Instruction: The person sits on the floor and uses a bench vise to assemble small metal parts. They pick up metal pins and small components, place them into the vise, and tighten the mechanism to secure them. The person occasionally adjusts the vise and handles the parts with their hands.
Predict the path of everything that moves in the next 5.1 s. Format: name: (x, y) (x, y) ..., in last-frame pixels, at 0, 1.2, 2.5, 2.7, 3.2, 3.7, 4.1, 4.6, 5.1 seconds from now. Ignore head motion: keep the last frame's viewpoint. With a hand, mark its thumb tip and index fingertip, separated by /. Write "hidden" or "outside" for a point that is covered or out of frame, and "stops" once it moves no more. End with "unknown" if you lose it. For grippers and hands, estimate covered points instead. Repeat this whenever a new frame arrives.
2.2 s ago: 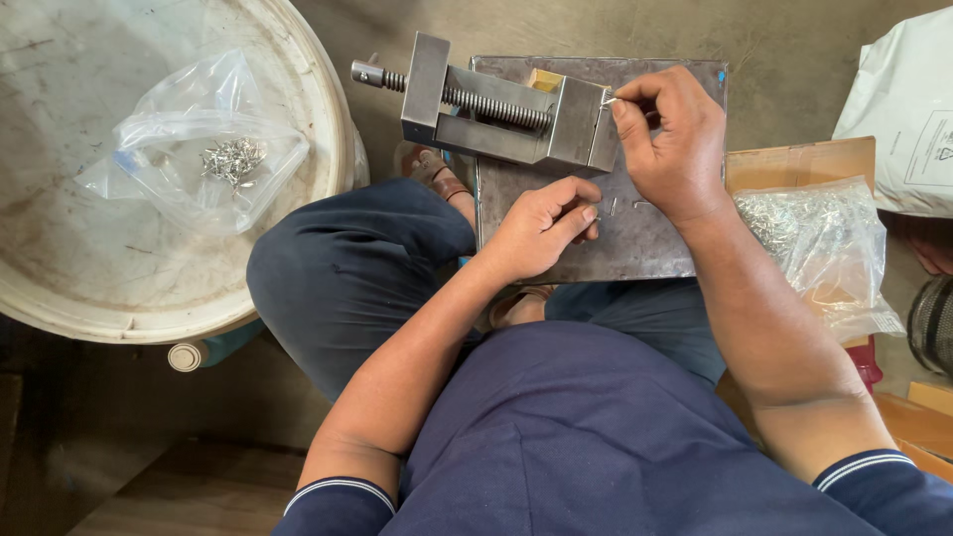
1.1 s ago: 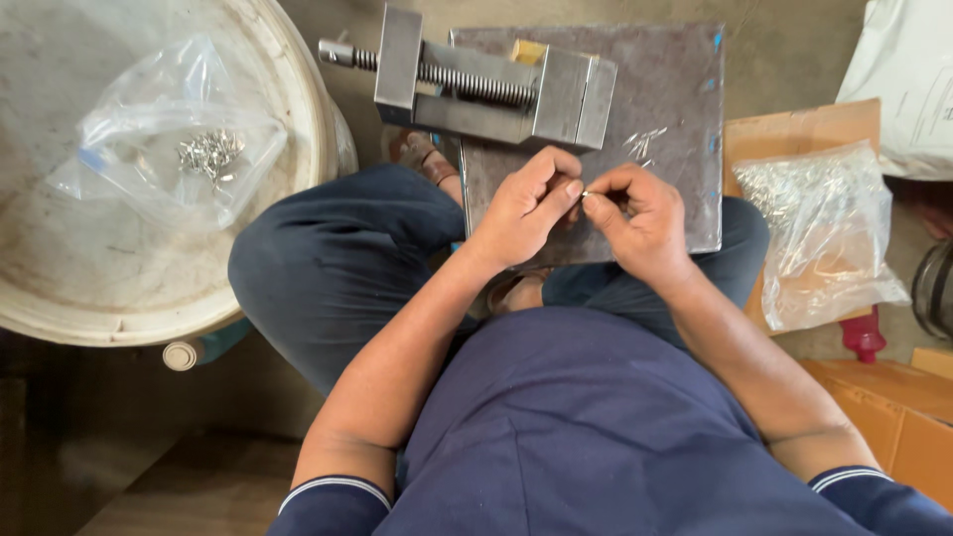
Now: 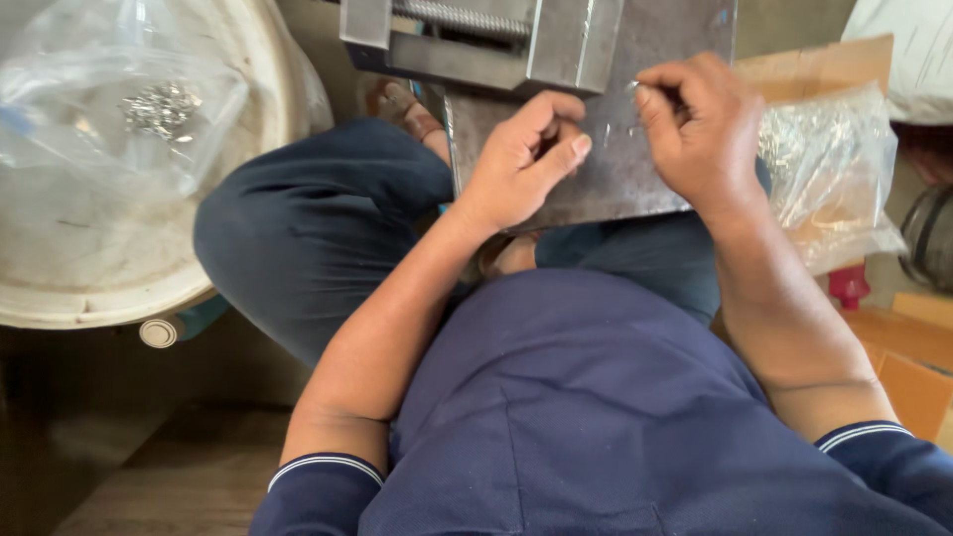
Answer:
small bent metal pin: (634, 83) (600, 127) hidden hidden hidden hidden hidden hidden hidden
small bent metal pin: hidden hidden (632, 129) (632, 131) (601, 138) (588, 151) (598, 35) (590, 41) hidden
left hand: (584, 144)/(584, 122) (577, 139)/(579, 162) (588, 151)/(582, 142) (587, 152)/(583, 142) (586, 155)/(588, 133) (581, 159)/(574, 177) (585, 164)/(588, 153) (584, 163)/(585, 150) (571, 155)/(576, 141)
right hand: (641, 90)/(648, 87) (605, 131)/(613, 125) (644, 138)/(648, 128) (633, 140)/(637, 127) (623, 131)/(618, 136) (596, 156)/(593, 147) (614, 36)/(622, 35) (630, 35)/(629, 24) (626, 121)/(623, 100)

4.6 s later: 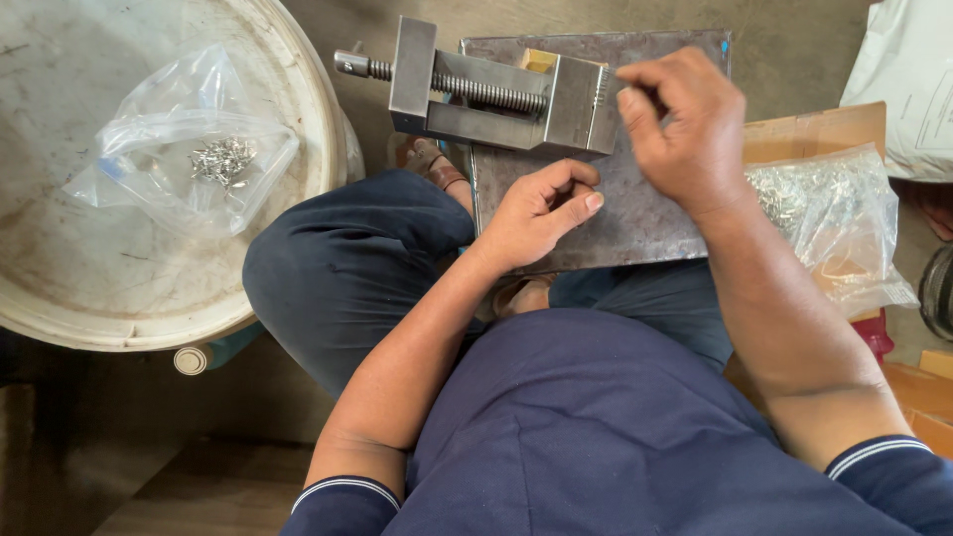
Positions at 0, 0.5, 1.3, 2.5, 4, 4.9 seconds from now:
small bent metal pin: hidden hidden (640, 199) (609, 187) (612, 200) (609, 94)
left hand: (596, 201)/(598, 190) (584, 195)/(589, 183) (595, 204)/(594, 192) (616, 210)/(614, 198) (610, 212)/(600, 212) (601, 197)/(598, 213)
right hand: (634, 94)/(632, 85) (636, 165)/(632, 147) (640, 196)/(648, 188) (618, 177)/(624, 177) (622, 204)/(625, 200) (621, 95)/(626, 91)

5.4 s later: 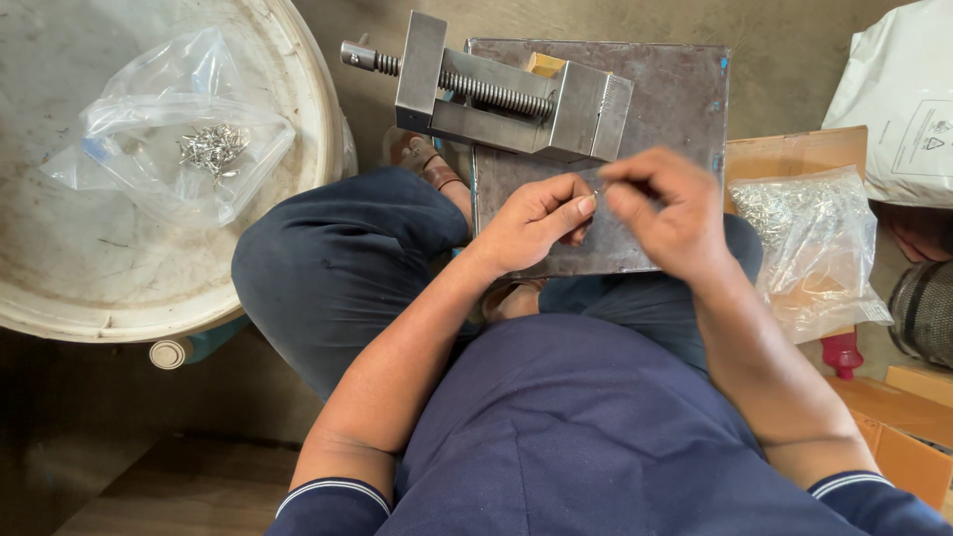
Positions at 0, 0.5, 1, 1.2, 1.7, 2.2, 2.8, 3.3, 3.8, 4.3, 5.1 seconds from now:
small bent metal pin: (597, 191) (633, 148) (617, 106) (613, 105) hidden hidden hidden hidden hidden hidden hidden
small bent metal pin: hidden hidden hidden hidden (643, 202) (646, 203) (615, 203) (627, 142) (622, 117) (622, 113) hidden
left hand: (590, 203)/(586, 220) (594, 208)/(602, 200) (607, 225)/(607, 212) (608, 224)/(608, 211) (595, 212)/(597, 196) (601, 215)/(603, 201) (610, 214)/(604, 221) (612, 214)/(612, 199) (615, 224)/(613, 208) stops
right hand: (615, 192)/(614, 175) (638, 150)/(645, 147) (629, 104)/(636, 104) (629, 110)/(631, 104) (665, 190)/(667, 185) (650, 204)/(654, 202) (626, 203)/(623, 195) (645, 139)/(653, 136) (628, 119)/(638, 121) (631, 114)/(640, 119) (643, 131)/(646, 115)

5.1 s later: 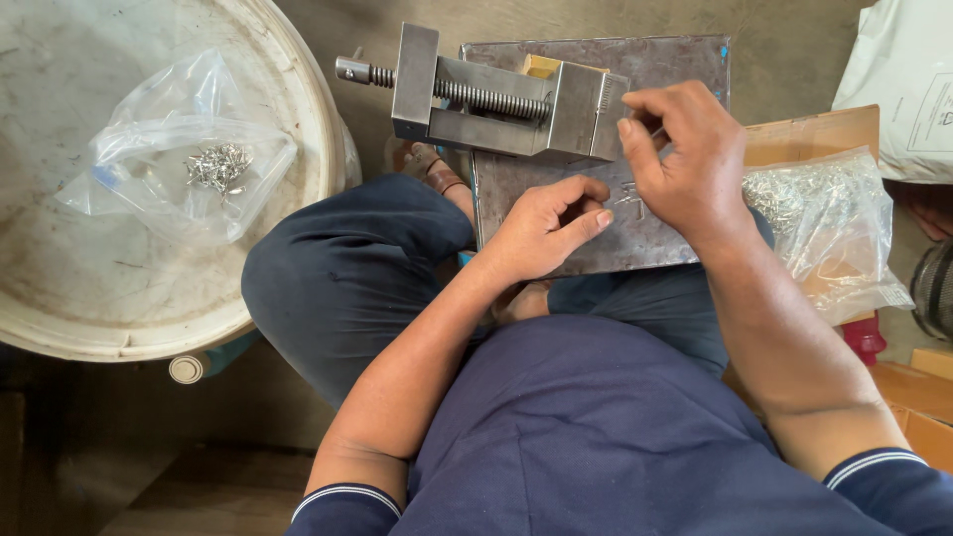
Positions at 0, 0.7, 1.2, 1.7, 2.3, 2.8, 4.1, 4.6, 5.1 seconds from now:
small bent metal pin: hidden (630, 197) (626, 192) (594, 194) (607, 118) (603, 114) (598, 113) hidden hidden
left hand: (606, 220)/(605, 202) (595, 209)/(595, 197) (600, 208)/(600, 192) (586, 202)/(583, 219) (594, 213)/(598, 204) (601, 219)/(599, 211) (603, 222)/(601, 213) (603, 222)/(601, 211) (586, 208)/(587, 196)
right hand: (632, 124)/(633, 107) (633, 200)/(640, 192) (632, 192)/(639, 193) (610, 186)/(608, 197) (623, 123)/(632, 122) (613, 116)/(618, 115) (585, 165)/(597, 119) (655, 153)/(654, 141) (638, 219)/(643, 211)

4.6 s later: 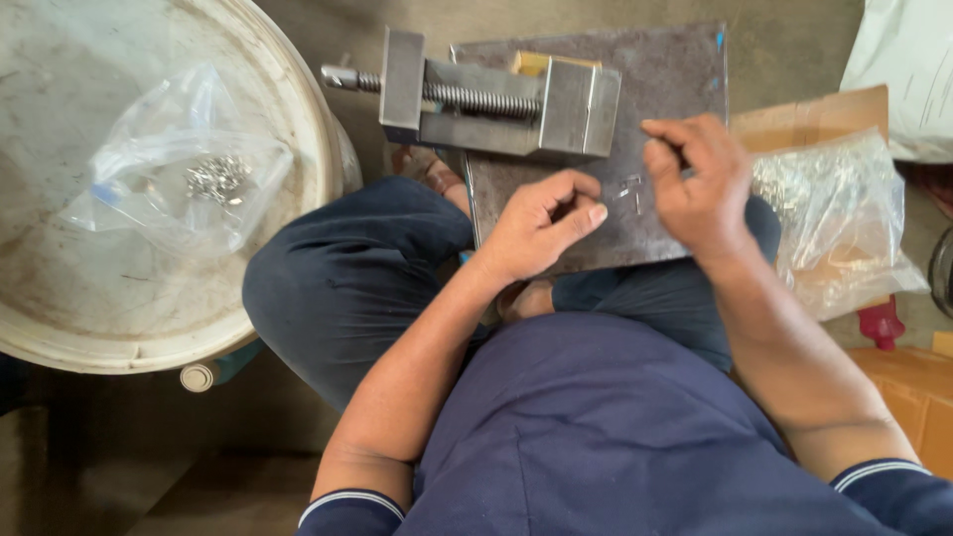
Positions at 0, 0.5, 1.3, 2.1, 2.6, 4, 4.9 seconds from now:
small bent metal pin: (637, 203) (638, 194) (592, 199) (582, 107) (584, 107) hidden hidden
small bent metal pin: hidden (614, 192) (614, 192) (614, 192) (614, 192) (586, 203) (583, 157)
left hand: (601, 214)/(600, 203) (584, 201)/(585, 189) (582, 200)/(584, 217) (596, 218)/(596, 209) (598, 217)/(595, 207) (574, 209)/(572, 200) (560, 194)/(569, 188)
right hand: (652, 141)/(650, 130) (639, 209)/(643, 201) (594, 203)/(603, 195) (598, 106)/(610, 112) (598, 105)/(612, 109) (599, 193)/(609, 192) (600, 159)/(607, 150)

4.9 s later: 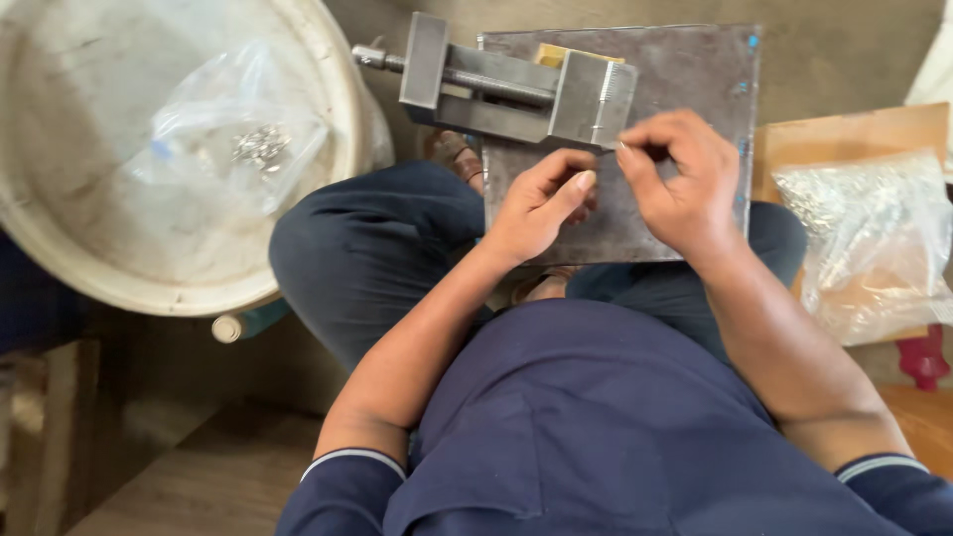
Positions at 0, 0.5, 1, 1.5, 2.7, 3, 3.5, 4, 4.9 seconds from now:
small bent metal pin: (610, 146) (593, 108) hidden hidden hidden hidden hidden hidden hidden
small bent metal pin: hidden hidden (619, 165) hidden (628, 150) (607, 106) hidden hidden hidden
left hand: (587, 182)/(597, 177) (592, 178)/(599, 169) (572, 178)/(575, 168) (590, 190)/(591, 178) (592, 189)/(590, 203) (594, 183)/(587, 193) (592, 183)/(585, 195) (599, 195)/(599, 195) (594, 199)/(591, 201)
right hand: (627, 147)/(634, 139) (605, 110)/(609, 106) (644, 160)/(647, 149) (621, 172)/(635, 176) (629, 155)/(639, 145) (621, 102)/(629, 99) (604, 131)/(605, 104) (666, 174)/(671, 167) (645, 189)/(661, 168)

